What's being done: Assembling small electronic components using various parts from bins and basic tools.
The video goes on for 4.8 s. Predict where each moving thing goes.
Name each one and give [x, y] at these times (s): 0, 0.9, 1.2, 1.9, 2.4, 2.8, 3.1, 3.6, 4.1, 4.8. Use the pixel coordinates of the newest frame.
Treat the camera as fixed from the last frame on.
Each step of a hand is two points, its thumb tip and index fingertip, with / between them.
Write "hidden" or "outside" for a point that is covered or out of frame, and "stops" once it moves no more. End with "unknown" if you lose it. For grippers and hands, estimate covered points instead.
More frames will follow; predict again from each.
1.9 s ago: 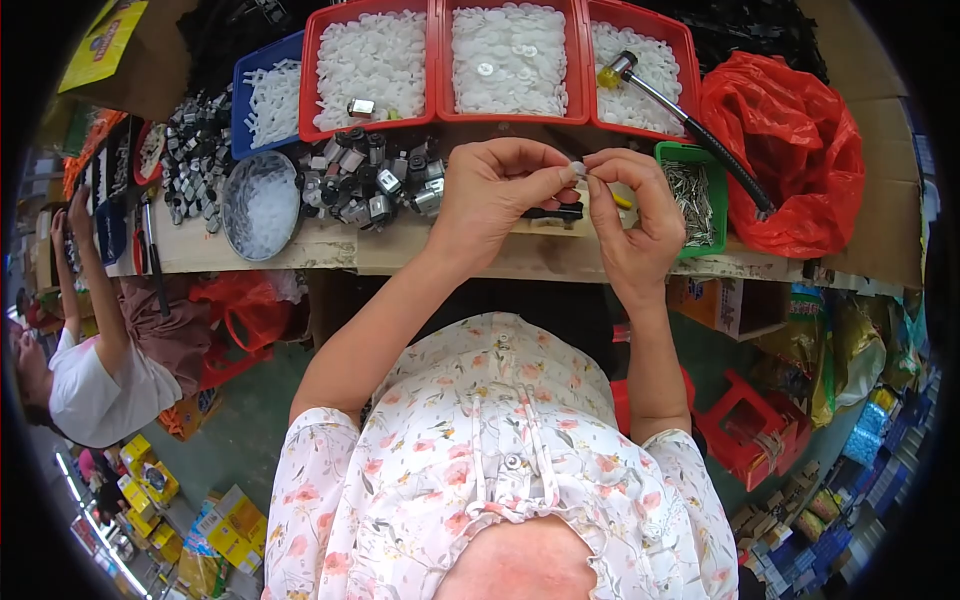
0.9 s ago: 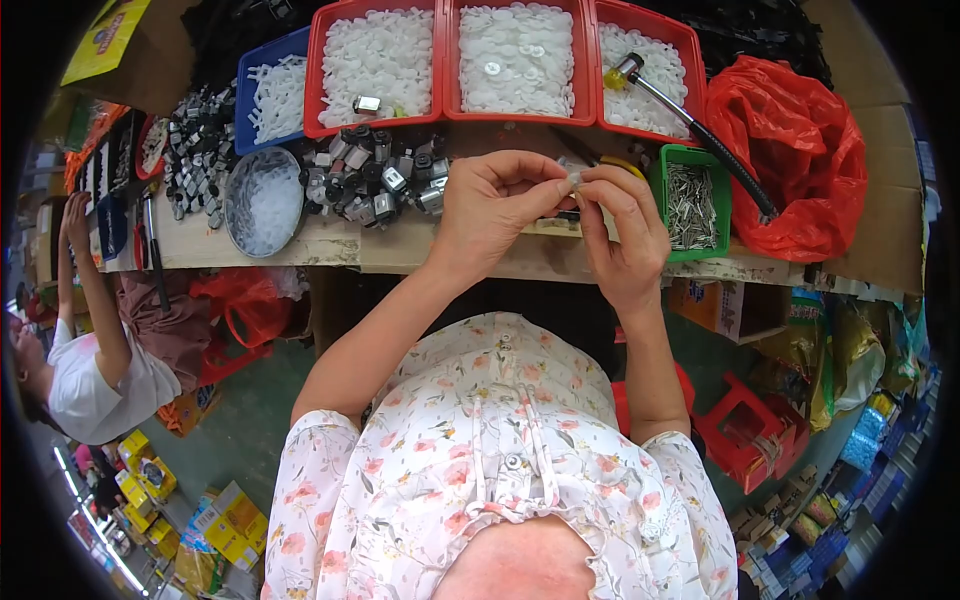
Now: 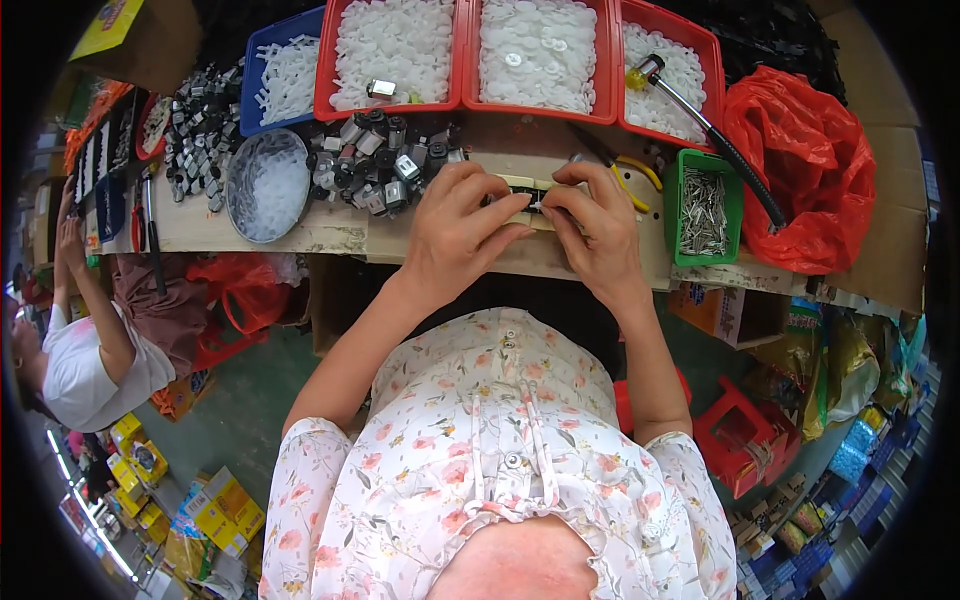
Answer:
small white plastic gear: hidden hidden hidden hidden [667, 135] [644, 164] [634, 166] [636, 195] [601, 197] [534, 207]
thin metal axle pin: hidden hidden hidden hidden [700, 180] [657, 174] [640, 174] [637, 187] [603, 202] hidden
left hand: [520, 232]/[522, 197] [511, 235]/[527, 207] [526, 231]/[538, 204] [628, 109]/[632, 104] [666, 130]/[656, 125] [639, 160]/[628, 158] [626, 162]/[616, 160] [625, 183]/[624, 197] [595, 218]/[603, 180] [521, 236]/[535, 214]
right hand: [554, 210]/[557, 198] [610, 203]/[615, 184] [704, 209]/[710, 198] [698, 208]/[701, 201] [709, 188]/[715, 187] [664, 184]/[677, 177] [648, 185]/[655, 176] [639, 199]/[649, 185] [614, 207]/[621, 195] [557, 213]/[558, 200]

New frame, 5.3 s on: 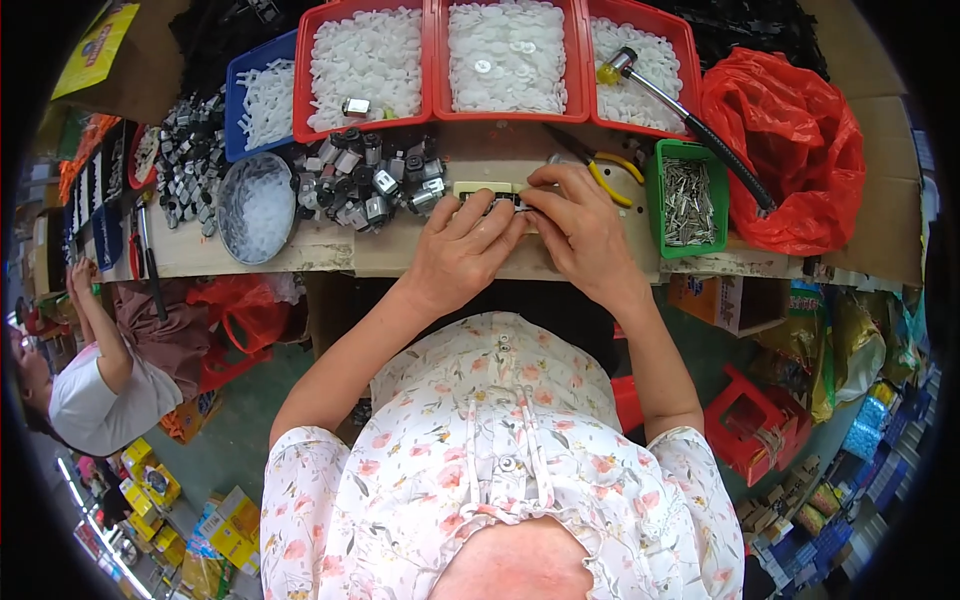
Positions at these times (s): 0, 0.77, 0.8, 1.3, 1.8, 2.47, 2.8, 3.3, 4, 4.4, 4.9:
gray pointed plastic piece: hidden hidden hidden hidden hidden [806, 161] [801, 150] [808, 160] [567, 193] [563, 201] [538, 202]
small white plastic rod: hidden hidden hidden hidden [262, 79] [231, 135] [270, 180] [265, 180] [483, 190] [515, 198] [510, 193]
left hand: [509, 237]/[515, 219] [506, 245]/[510, 219] [506, 246]/[512, 218] [274, 117]/[269, 101] [266, 80]/[262, 77] [227, 148]/[225, 133] [269, 183]/[268, 171] [259, 188]/[259, 175] [468, 204]/[467, 184] [498, 204]/[498, 186] [494, 207]/[497, 190]
right hand: [535, 215]/[531, 193] [776, 188]/[780, 169] [774, 191]/[779, 170] [765, 172]/[777, 161] [780, 182]/[781, 164] [802, 163]/[807, 141] [796, 155]/[801, 128] [800, 167]/[809, 134] [561, 208]/[580, 173] [563, 213]/[584, 184] [545, 221]/[561, 184]

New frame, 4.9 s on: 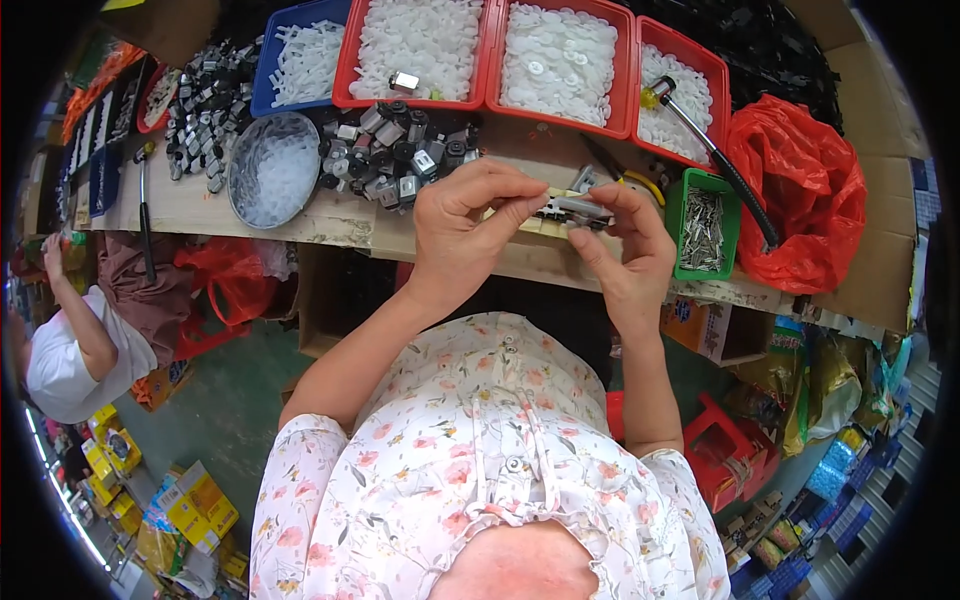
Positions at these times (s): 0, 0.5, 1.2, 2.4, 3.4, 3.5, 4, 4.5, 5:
black plastic housing cover: hidden hidden hidden hidden [592, 178] [586, 192] [545, 205] [556, 205] [556, 205]
small white plastic rod: [555, 193] [570, 212] [562, 206] hidden hidden hidden hidden hidden hidden
left hand: [536, 204]/[543, 188] [558, 220]/[567, 199] [549, 212]/[557, 193] [548, 226]/[567, 209] [562, 184]/[560, 143] [549, 189]/[547, 143] [503, 191]/[498, 162] [545, 235]/[554, 205] [536, 234]/[548, 203]
right hand: [582, 227]/[601, 193] [593, 249]/[603, 212] [601, 238]/[605, 207] [742, 85]/[740, 68] [607, 206]/[610, 158] [597, 220]/[602, 180] [558, 227]/[567, 195] [614, 198]/[621, 163] [719, 161]/[725, 141]

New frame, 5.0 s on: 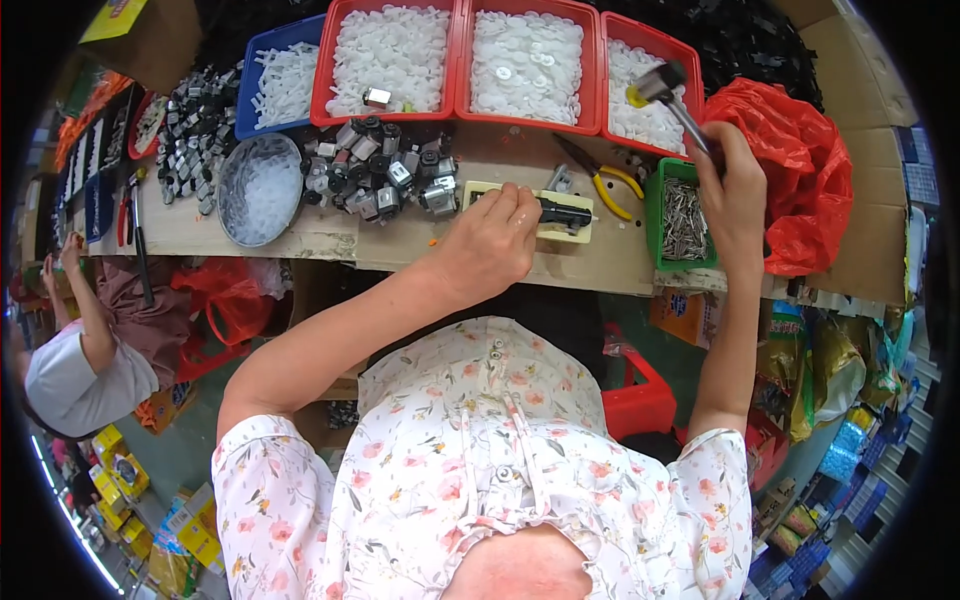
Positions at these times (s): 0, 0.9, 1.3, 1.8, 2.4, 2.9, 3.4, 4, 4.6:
mallet with yellow and black head: [705, 145] [721, 226] [572, 223] [642, 218] [660, 260] [680, 217] [687, 139] [695, 146] [695, 146]
yellow-handled pliers: [597, 172] [597, 172] [597, 172] [597, 172] [597, 172] [597, 172] [597, 172] [604, 176] [590, 240]
black plastic housing base: [546, 219] [546, 219] [546, 219] [546, 219] [546, 219] [546, 219] [546, 219] [530, 203] [521, 227]
black plastic housing cover: [545, 210] [545, 210] [545, 210] [545, 210] [545, 210] [545, 210] [545, 210] [528, 192] [522, 219]
gray pointed plastic piece: hidden hidden hidden hidden hidden hidden hidden [565, 169] [544, 212]
left hand: [517, 237]/[526, 205] [538, 270]/[552, 226] [536, 279]/[545, 238] [515, 268]/[529, 232] [524, 245]/[541, 214] [528, 243]/[540, 213] [544, 223]/[555, 195] [538, 219]/[533, 178] [540, 229]/[529, 226]
right hand: [696, 150]/[700, 129] [669, 231]/[681, 191] [589, 230]/[567, 182] [617, 219]/[620, 174] [662, 263]/[670, 229] [673, 218]/[671, 186] [661, 170]/[664, 150] [623, 202]/[624, 192] [606, 263]/[594, 250]

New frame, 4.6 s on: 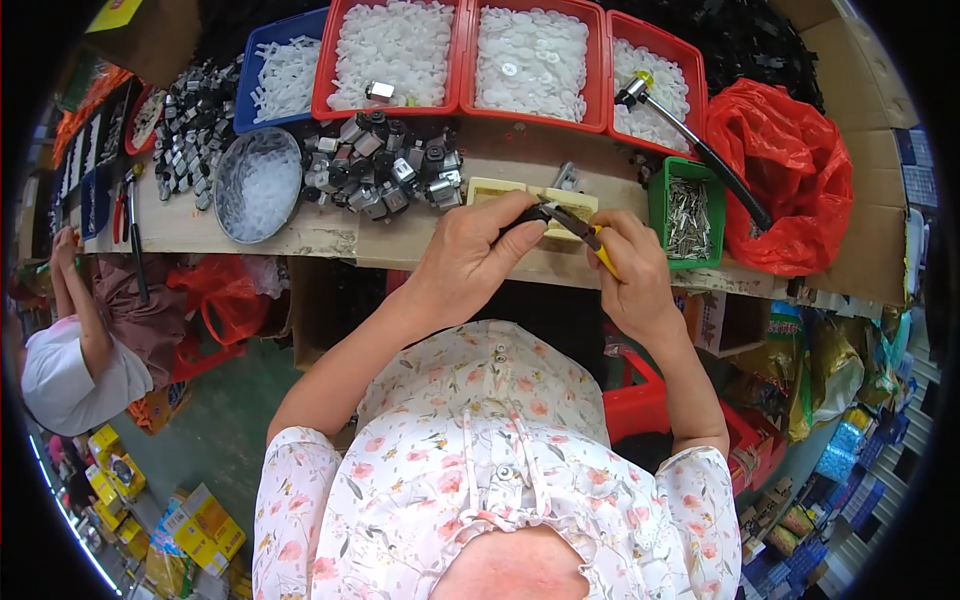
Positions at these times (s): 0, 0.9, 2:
yellow-handled pliers: [593, 237] [583, 261] [606, 184]
black plastic housing base: [525, 223] [511, 256] hidden
black plastic housing cover: [525, 216] [511, 250] hidden
gray pointed plastic piece: [547, 208] [538, 248] hidden
left hand: [544, 226]/[532, 223] [523, 267]/[534, 253] [547, 170]/[536, 160]
right hand: [608, 260]/[596, 247] [607, 287]/[595, 264] [647, 244]/[656, 213]

